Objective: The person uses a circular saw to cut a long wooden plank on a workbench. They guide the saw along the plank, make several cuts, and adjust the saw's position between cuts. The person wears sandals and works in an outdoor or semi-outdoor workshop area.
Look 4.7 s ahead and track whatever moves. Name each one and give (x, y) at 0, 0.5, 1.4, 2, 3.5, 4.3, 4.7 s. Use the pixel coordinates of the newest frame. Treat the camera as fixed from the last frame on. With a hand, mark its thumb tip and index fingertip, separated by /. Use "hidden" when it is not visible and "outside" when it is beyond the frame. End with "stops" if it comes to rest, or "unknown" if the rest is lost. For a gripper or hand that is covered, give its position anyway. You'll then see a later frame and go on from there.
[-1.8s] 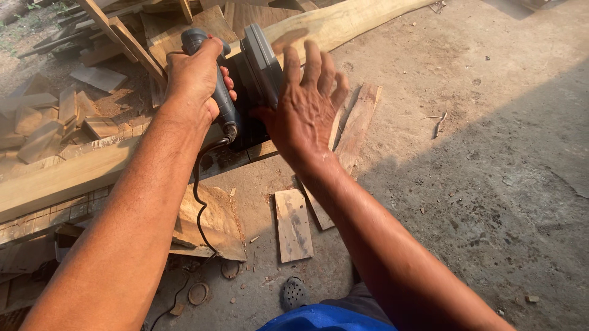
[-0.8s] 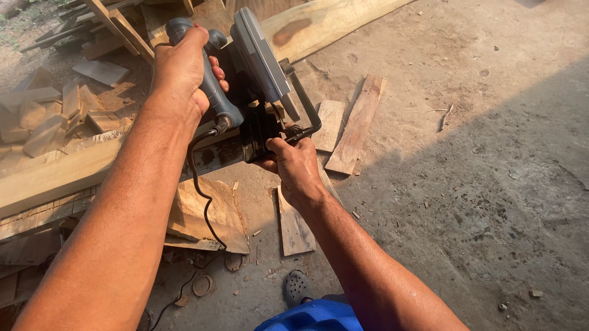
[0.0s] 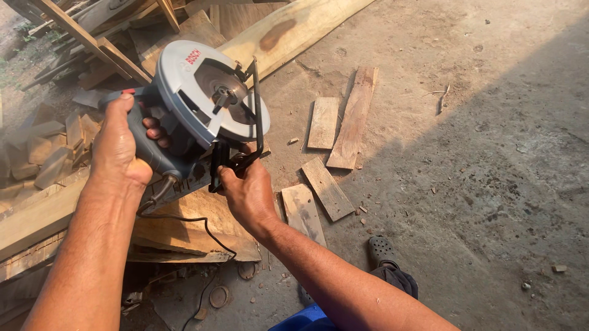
Bosch circular saw: (189, 115) (186, 114) (197, 100) (190, 105) (221, 111) (220, 118) (201, 116)
left hand: (131, 94)/(141, 102) (127, 97)/(137, 106) (146, 70)/(151, 80) (153, 66)/(159, 79) (176, 84)/(168, 93) (184, 100)/(180, 108) (164, 111)/(167, 115)
right hand: (223, 170)/(227, 161) (209, 169)/(219, 163) (215, 188)/(228, 187) (197, 119)/(191, 95) (284, 140)/(291, 149) (239, 58)/(238, 62) (220, 82)/(223, 78)

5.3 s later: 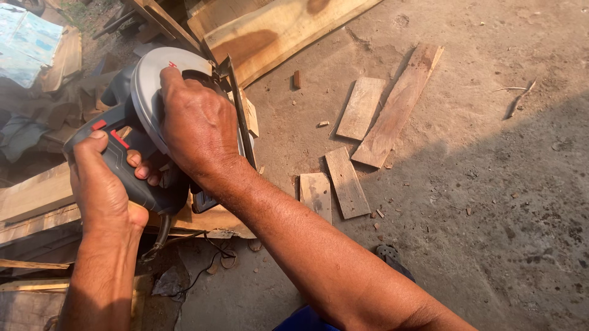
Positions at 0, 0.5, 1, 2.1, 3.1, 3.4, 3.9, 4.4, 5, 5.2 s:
Bosch circular saw: (155, 131) (189, 122) (206, 120) (208, 116) (201, 118) (207, 119) (206, 121) (198, 115) (206, 105) (206, 108)
left hand: (99, 133)/(111, 132) (140, 122)/(145, 125) (168, 121)/(151, 117) (166, 122)/(153, 121) (152, 132)/(138, 132) (162, 128)/(147, 127) (177, 121)/(173, 125) (171, 113)/(159, 111) (176, 111)/(166, 109) (178, 108)/(170, 110)
right hand: (176, 97)/(176, 90) (211, 104)/(210, 93) (229, 118)/(231, 100) (216, 131)/(222, 112) (221, 156)/(226, 99) (225, 144)/(224, 105) (224, 118)/(231, 99) (217, 108)/(230, 89) (236, 104)/(234, 94) (244, 108)/(235, 101)

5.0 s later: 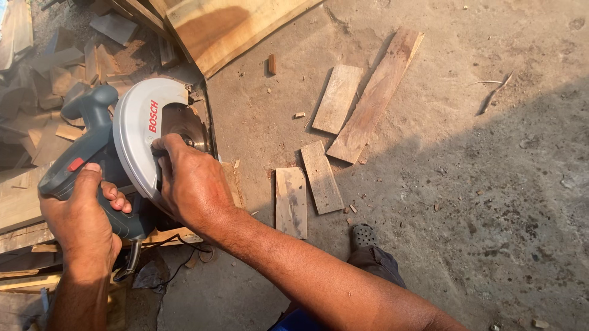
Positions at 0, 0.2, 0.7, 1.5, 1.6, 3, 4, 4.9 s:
Bosch circular saw: (131, 158) (131, 160) (143, 163) (39, 206) (63, 204) (64, 197) (50, 193) (26, 201)
left hand: (96, 166)/(86, 161) (98, 163)/(91, 163) (105, 155)/(77, 144) outside outside (6, 182)/outside outside outside
right hand: (163, 159)/(161, 146) (174, 160)/(163, 153) (208, 223)/(223, 190) (106, 268)/(143, 213) (87, 280)/(115, 218) (81, 226)/(100, 207) (85, 254)/(153, 209) (80, 248)/(97, 223)

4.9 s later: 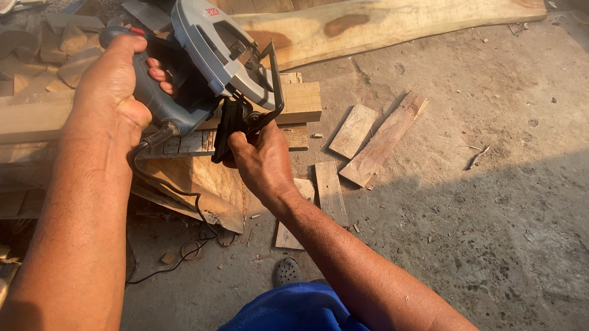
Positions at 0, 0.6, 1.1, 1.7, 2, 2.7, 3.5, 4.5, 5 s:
Bosch circular saw: (202, 78) (200, 75) (198, 77) (237, 81) (236, 82) (249, 99) (248, 100) (251, 100) (262, 98)
left hand: (144, 40)/(144, 47) (161, 39)/(161, 41) (158, 41)/(163, 48) (192, 68)/(168, 69) (190, 72)/(172, 76) (221, 81)/(200, 86) (220, 84)/(200, 86) (222, 87)/(205, 96) (217, 70)/(211, 85)
right hand: (239, 135)/(246, 123) (220, 75)/(234, 74) (204, 108)/(217, 114) (246, 108)/(295, 119) (258, 118)/(291, 119) (272, 137)/(272, 135) (282, 164)/(297, 164) (206, 118)/(228, 89) (190, 114)/(227, 81)

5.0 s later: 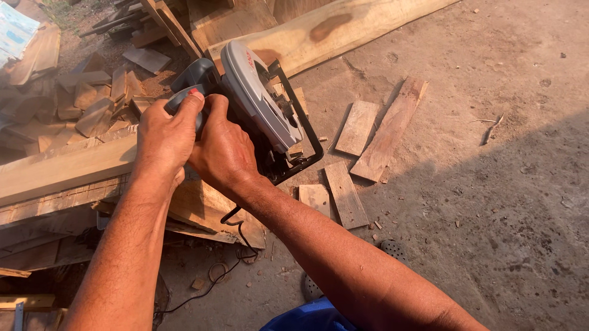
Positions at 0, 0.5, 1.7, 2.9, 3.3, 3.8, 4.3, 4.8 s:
Bosch circular saw: (247, 112) (241, 116) (251, 111) (291, 94) (290, 90) (312, 90) (298, 92) (297, 88)
left hand: (198, 95)/(198, 109) (193, 117)/(200, 126) (224, 113)/(217, 112) (268, 92)/(252, 88) (264, 95)/(251, 95) (296, 92)/(279, 90) (274, 94)/(258, 93) (269, 91)/(254, 90)
right hand: (181, 140)/(211, 103) (186, 153)/(205, 128) (300, 134)/(292, 108) (317, 74)/(315, 70) (319, 82)/(317, 78) (344, 88)/(337, 83) (330, 84)/(324, 80) (327, 89)/(324, 79)

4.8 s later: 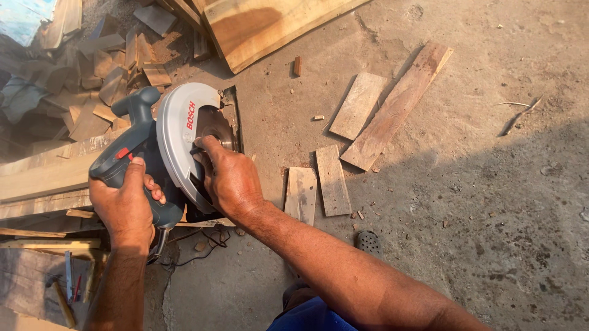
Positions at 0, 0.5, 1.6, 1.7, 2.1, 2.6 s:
left hand: (141, 159)/(129, 156) (141, 161)/(128, 158) (138, 149)/(124, 144) (136, 150)/(123, 142) (135, 153)/(124, 149) (135, 158)/(124, 157)
right hand: (199, 157)/(198, 144) (215, 177)/(206, 152) (210, 217)/(222, 179) (209, 218)/(219, 180) (217, 196)/(212, 168) (226, 188)/(213, 177)

